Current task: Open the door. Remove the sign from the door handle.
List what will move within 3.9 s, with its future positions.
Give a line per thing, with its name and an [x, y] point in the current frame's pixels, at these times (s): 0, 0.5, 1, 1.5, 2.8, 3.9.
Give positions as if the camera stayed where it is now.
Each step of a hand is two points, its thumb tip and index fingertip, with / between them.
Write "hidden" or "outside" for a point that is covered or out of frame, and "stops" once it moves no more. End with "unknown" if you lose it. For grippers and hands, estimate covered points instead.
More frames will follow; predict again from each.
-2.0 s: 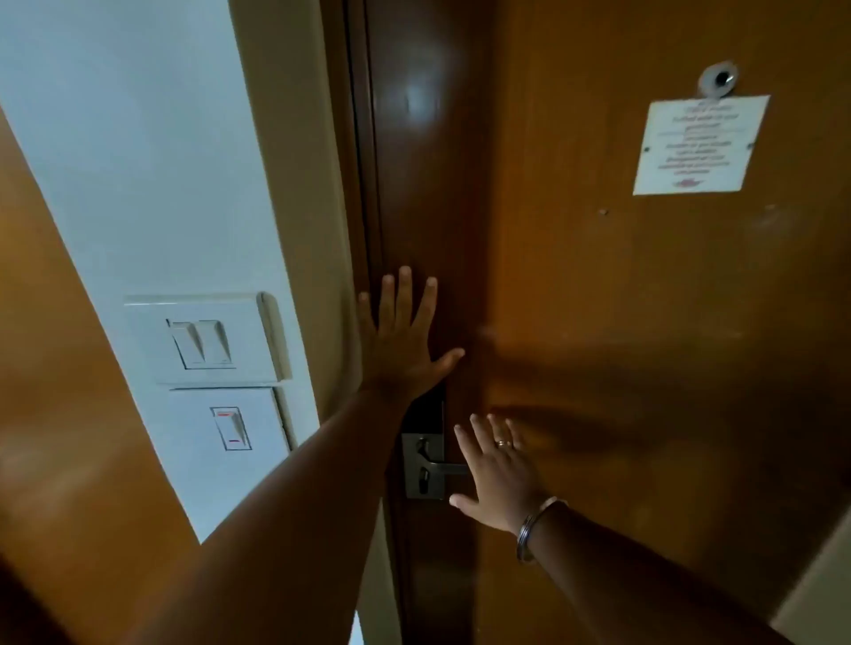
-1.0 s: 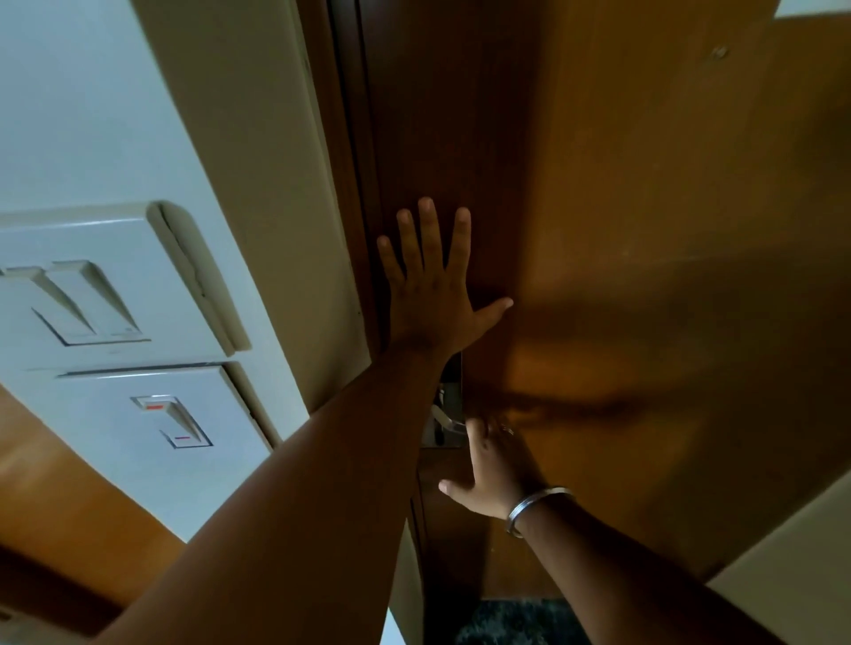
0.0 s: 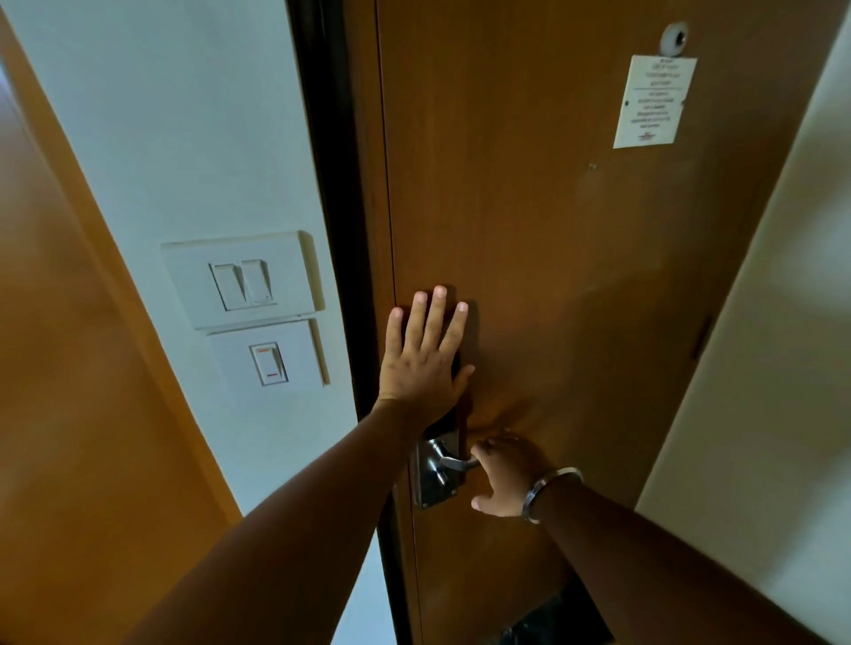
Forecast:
brown wooden door: [558, 326] [631, 361] [783, 401] outside outside outside
left hand: [466, 367]/[452, 303] [505, 511]/[492, 428] [589, 569]/[582, 474] outside/[782, 607] outside [802, 555]/[813, 552]
right hand: [471, 496]/[473, 455] [582, 556]/[595, 476] [749, 585]/outside [833, 530]/outside outside outside

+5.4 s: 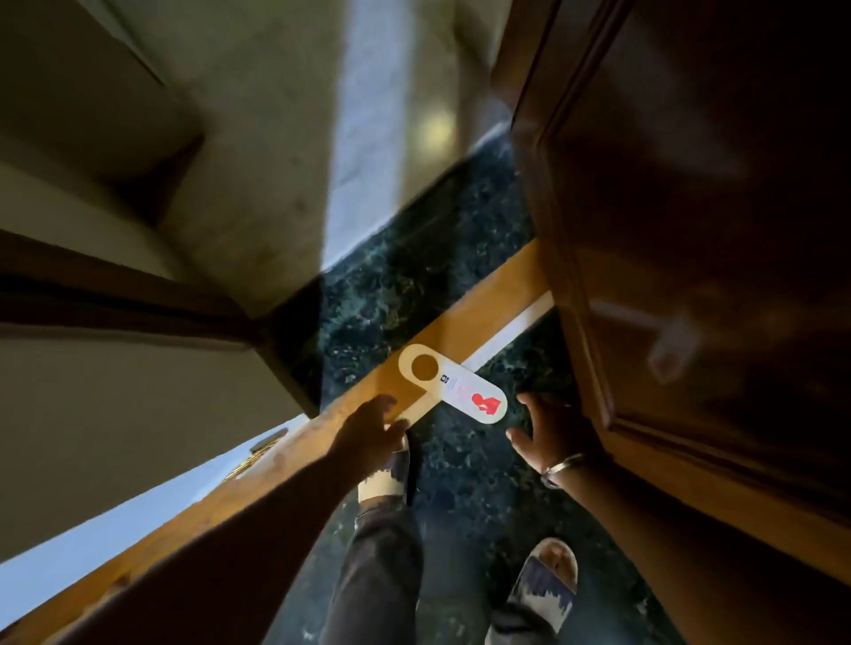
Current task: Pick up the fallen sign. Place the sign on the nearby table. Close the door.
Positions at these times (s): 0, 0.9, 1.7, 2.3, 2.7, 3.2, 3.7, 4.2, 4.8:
white do-not-disturb sign: [453, 384] [451, 381] [689, 510] hidden hidden outside outside outside outside
left hand: [406, 420]/[395, 400] [419, 361]/[406, 353] [662, 283]/[620, 267] unknown
right hand: [506, 428]/[521, 393] [465, 408]/[486, 379] [711, 632]/[710, 566] unknown

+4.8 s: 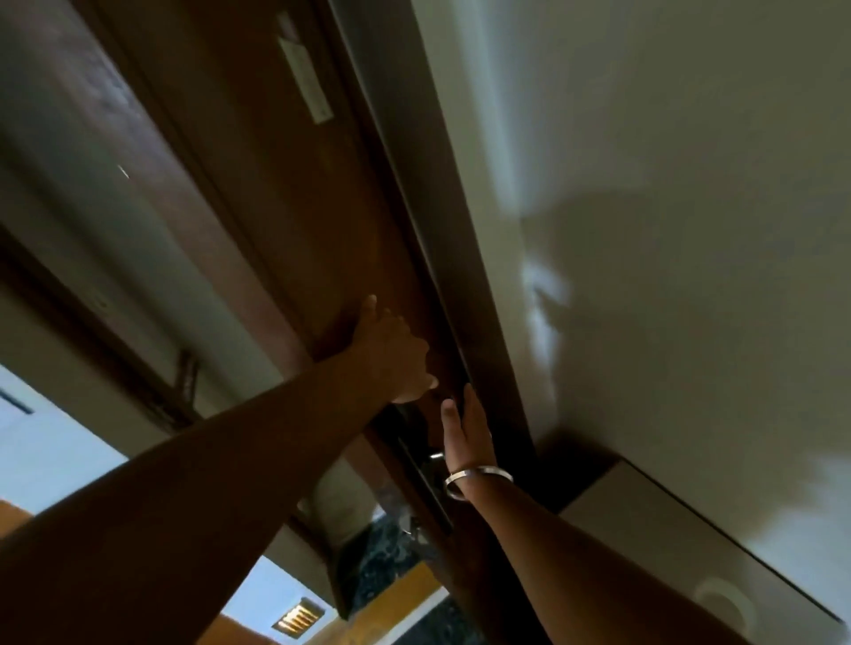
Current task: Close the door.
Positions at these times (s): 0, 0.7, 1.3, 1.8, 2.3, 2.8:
brown wooden door: [352, 279] [313, 308] [279, 333] [268, 279] [265, 267] [270, 268]
left hand: [434, 376]/[414, 341] [322, 397]/[320, 346] [189, 393]/[173, 346] [154, 333]/[93, 297] [156, 321]/[99, 281] [159, 317]/[106, 277]
right hand: [445, 399]/[465, 384] [331, 422]/[355, 400] [231, 436]/[249, 400] [185, 327]/[179, 286] [195, 317]/[169, 265] [195, 311]/[168, 260]

